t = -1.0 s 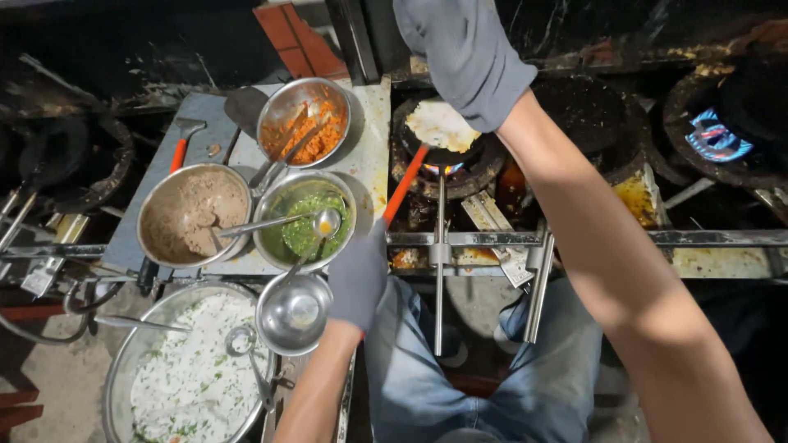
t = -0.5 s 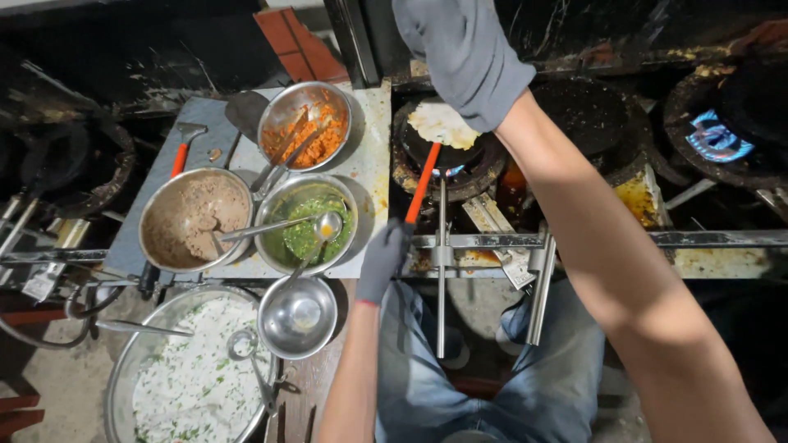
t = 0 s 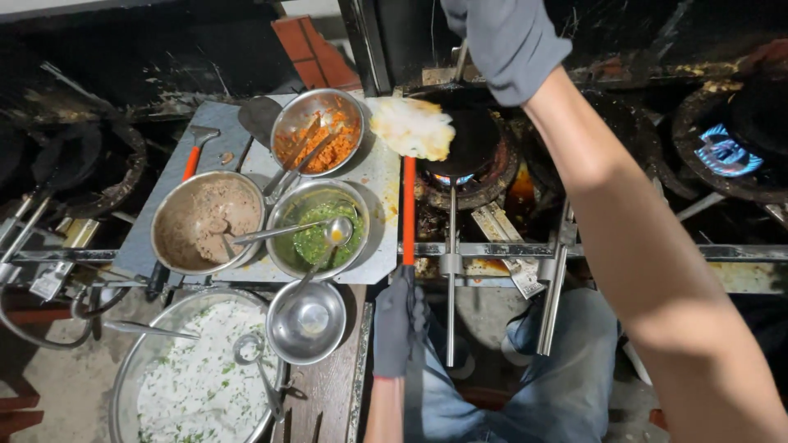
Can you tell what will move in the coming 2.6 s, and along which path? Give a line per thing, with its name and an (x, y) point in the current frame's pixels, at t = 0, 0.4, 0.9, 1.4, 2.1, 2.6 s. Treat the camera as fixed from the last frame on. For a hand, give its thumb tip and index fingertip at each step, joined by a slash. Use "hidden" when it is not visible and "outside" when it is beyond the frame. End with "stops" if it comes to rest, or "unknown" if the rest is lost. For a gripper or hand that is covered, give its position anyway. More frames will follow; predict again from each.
orange-handled metal spatula: (409, 212) (434, 204) (425, 207) (379, 216) (361, 233) (361, 233)
small round pancake with orange topping: (412, 127) (453, 146) (441, 148) stops
small metal sauce ladle: (324, 253) (324, 253) (324, 253) (324, 253) (308, 257) (311, 263)
left hand: (403, 278)/(417, 288) (430, 276)/(418, 252) (418, 278)/(406, 253) (386, 285)/(370, 259) (292, 263)/(290, 255) (274, 274)/(289, 270)
right hand: outside/(470, 23) outside/(472, 31) outside/(480, 40) (465, 18)/(476, 78) (457, 115)/(481, 153) (471, 134)/(482, 155)

